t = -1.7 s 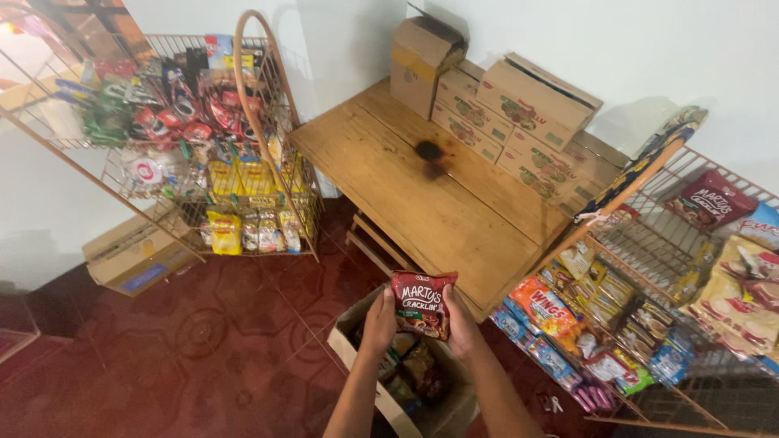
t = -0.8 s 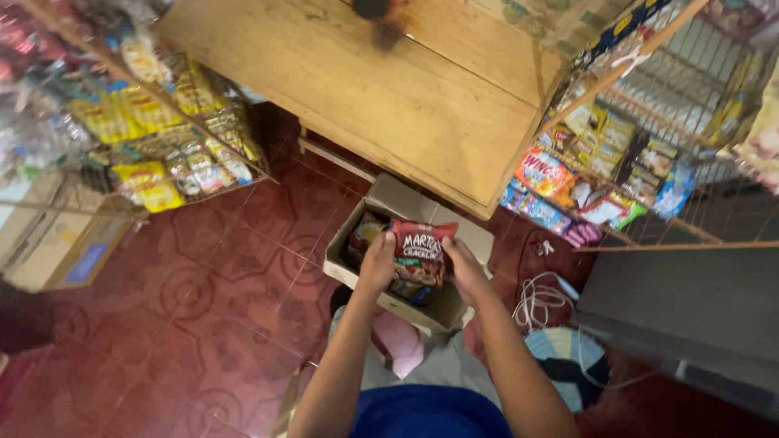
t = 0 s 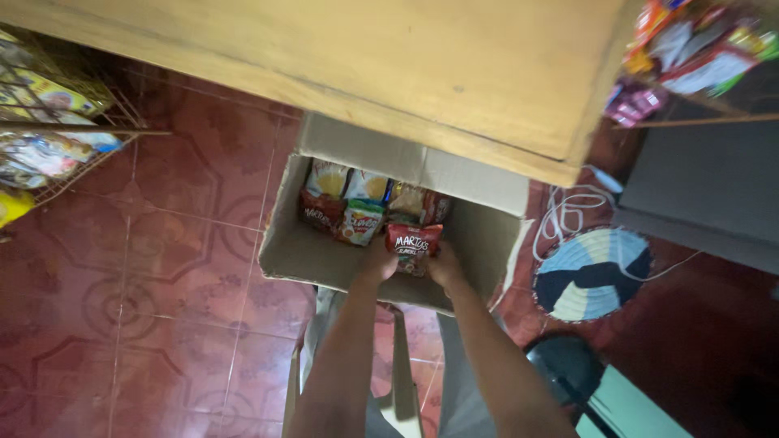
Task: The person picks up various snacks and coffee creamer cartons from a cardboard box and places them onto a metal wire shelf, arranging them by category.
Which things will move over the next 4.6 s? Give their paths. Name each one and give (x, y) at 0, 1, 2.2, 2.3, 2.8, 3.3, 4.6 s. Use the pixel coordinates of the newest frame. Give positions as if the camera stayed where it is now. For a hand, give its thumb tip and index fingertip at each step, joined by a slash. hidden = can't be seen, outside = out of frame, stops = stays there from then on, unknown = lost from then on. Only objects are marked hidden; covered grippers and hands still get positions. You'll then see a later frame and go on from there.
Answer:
red Marty's Cracklin' snack bag: (413, 247) (415, 236) (422, 224) (418, 215) (389, 256) (389, 256) hidden
left hand: (392, 249)/(399, 238) (408, 239)/(397, 222) (415, 215)/(415, 194) (411, 220)/(407, 197) (377, 260)/(378, 254) (405, 283)/(408, 287) (621, 223)/(610, 198)
right hand: (419, 261)/(421, 253) (422, 246)/(424, 232) (416, 224)/(416, 208) (417, 228)/(426, 205) (405, 266)/(399, 258) (429, 299)/(425, 294) (673, 236)/(639, 217)

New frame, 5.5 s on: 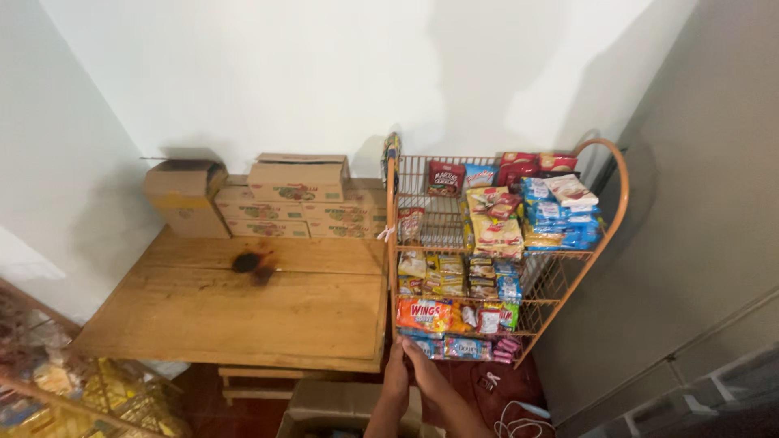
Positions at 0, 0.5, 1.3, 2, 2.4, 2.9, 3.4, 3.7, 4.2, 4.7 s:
red Marty's Cracklin' snack bag: (446, 179) (446, 179) (449, 178) (452, 193) (439, 191) (419, 230) (359, 309) (335, 360) (328, 409) (341, 433)
blue Funky snack bag: (480, 178) (480, 178) (484, 173) (489, 182) (475, 173) (451, 238) (383, 323) (360, 372) (360, 404) (389, 413)
left hand: (397, 340)/(414, 338) (429, 274)/(434, 266) (449, 182)/(446, 174) (453, 188)/(449, 185) (430, 181)/(426, 187) (422, 223)/(423, 224) (385, 325)/(374, 292) (361, 383)/(334, 353) (327, 408)/(328, 397) (328, 423)/(331, 418)
right hand: (411, 344)/(399, 340) (444, 275)/(436, 267) (464, 181)/(471, 168) (471, 195)/(471, 180) (470, 170)/(469, 163) (433, 226)/(430, 211) (391, 288)/(396, 275) (367, 370)/(367, 348) (365, 404)/(365, 383) (398, 410)/(404, 398)

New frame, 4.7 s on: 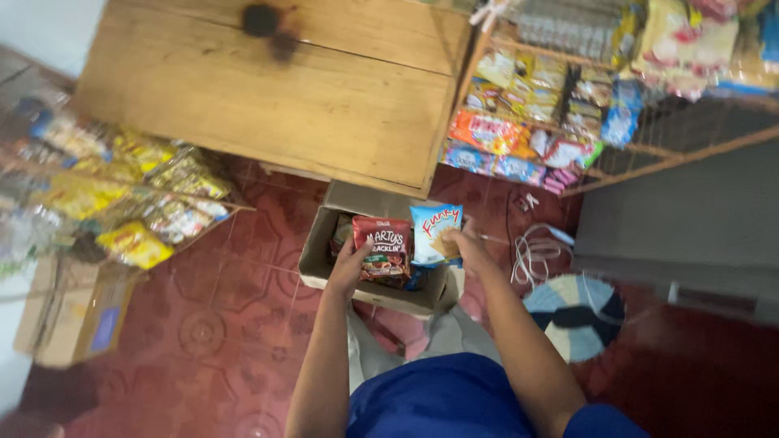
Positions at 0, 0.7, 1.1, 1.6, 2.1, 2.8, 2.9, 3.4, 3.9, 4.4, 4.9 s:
red Marty's Cracklin' snack bag: (382, 248) (385, 272) (397, 269) (401, 274) (403, 278) (415, 277) (417, 277) (409, 286) (412, 277) stops
blue Funky snack bag: (436, 235) (433, 268) (428, 254) hidden hidden hidden hidden hidden (420, 251) stops
left hand: (369, 238)/(372, 230) (375, 267)/(377, 271) (391, 257)/(382, 258) (397, 267)/(392, 259) (402, 265)/(394, 261) (408, 279)/(409, 264) (410, 279)/(413, 270) (401, 276)/(399, 271) (410, 271)/(409, 273) (414, 267)/(416, 266) (425, 267)/(429, 260)
right hand: (446, 233)/(453, 218) (433, 270)/(448, 255) (428, 254)/(440, 245) (422, 250)/(426, 236) (423, 253)/(424, 254) (407, 279)/(407, 266) (405, 279)/(407, 268) (405, 278)/(416, 267) (402, 270)/(399, 273) (403, 261)/(396, 263) (436, 260)/(431, 257)

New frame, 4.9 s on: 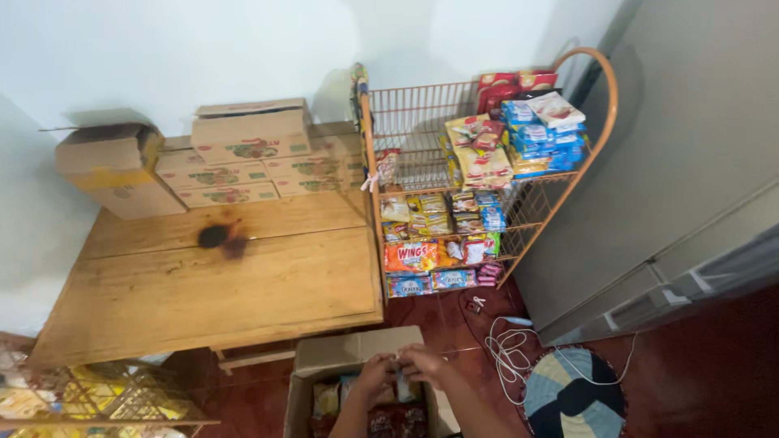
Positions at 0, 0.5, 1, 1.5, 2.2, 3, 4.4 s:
Coffee-mate creamer pouch: (387, 165) (387, 165) (387, 165) (387, 165) (387, 165) (387, 165) (395, 216)
left hand: (395, 363)/(397, 358) (406, 343)/(409, 338) (406, 338)/(410, 334) (407, 335)/(411, 330) (396, 313)/(401, 308) (406, 228)/(406, 227) (391, 224)/(395, 226)
right hand: (401, 351)/(397, 352) (420, 330)/(415, 331) (438, 331)/(430, 332) (439, 321)/(430, 322) (425, 310)/(417, 310) (420, 219)/(417, 220) (421, 204)/(421, 205)

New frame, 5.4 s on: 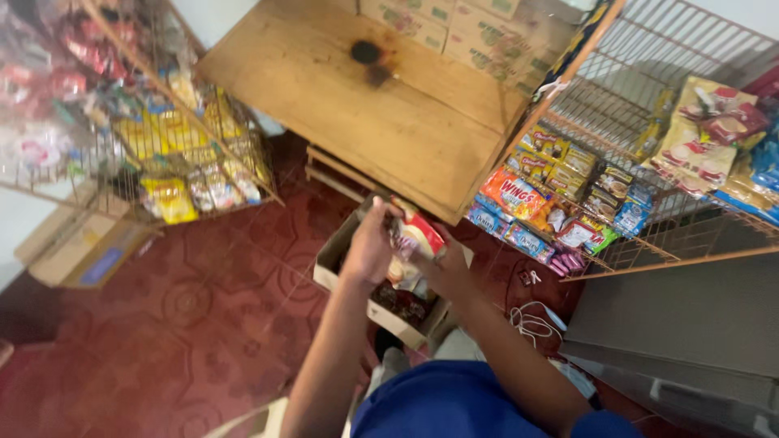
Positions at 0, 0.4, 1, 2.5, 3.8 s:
Coffee-mate creamer pouch: (408, 248) (406, 238) (419, 226) (344, 232) (352, 255)
Coffee-mate creamer pouch: (421, 242) (428, 233) (446, 212) (397, 237) (434, 269)
left hand: (372, 205)/(398, 208) (411, 272)/(404, 239) (430, 248)/(420, 229) (353, 256)/(355, 249) (358, 280)/(358, 264)
right hand: (404, 255)/(410, 226) (412, 237)/(411, 220) (444, 222)/(423, 221) (389, 259)/(396, 250) (436, 294)/(441, 280)

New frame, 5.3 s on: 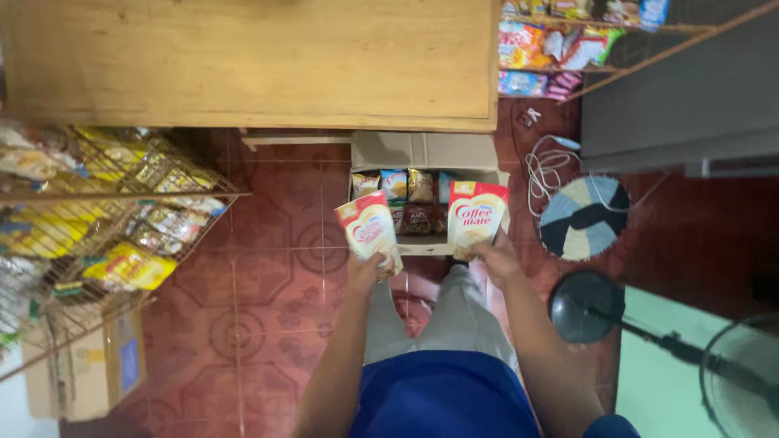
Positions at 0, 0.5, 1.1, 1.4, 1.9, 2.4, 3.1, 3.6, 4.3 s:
Coffee-mate creamer pouch: (369, 231) (365, 221) (381, 222) (398, 223) (388, 193) (358, 193) (372, 188) (386, 178) (396, 193)
Coffee-mate creamer pouch: (476, 218) (477, 223) (475, 228) (483, 224) (425, 201) (401, 190) hidden hidden hidden
left hand: (381, 256)/(378, 239) (374, 249)/(374, 230) (390, 246)/(393, 233) (408, 246)/(402, 228) (390, 213)/(382, 204) (369, 212)/(363, 196) (378, 208)/(373, 193) (393, 201)/(390, 188) (379, 193)/(377, 189)
right hand: (472, 249)/(478, 220) (465, 254)/(476, 233) (466, 257)/(476, 236) (474, 253)/(484, 230) (435, 222)/(434, 205) (396, 212)/(394, 206) (389, 225)/(385, 209) (404, 210)/(393, 187) (403, 183)/(403, 169)

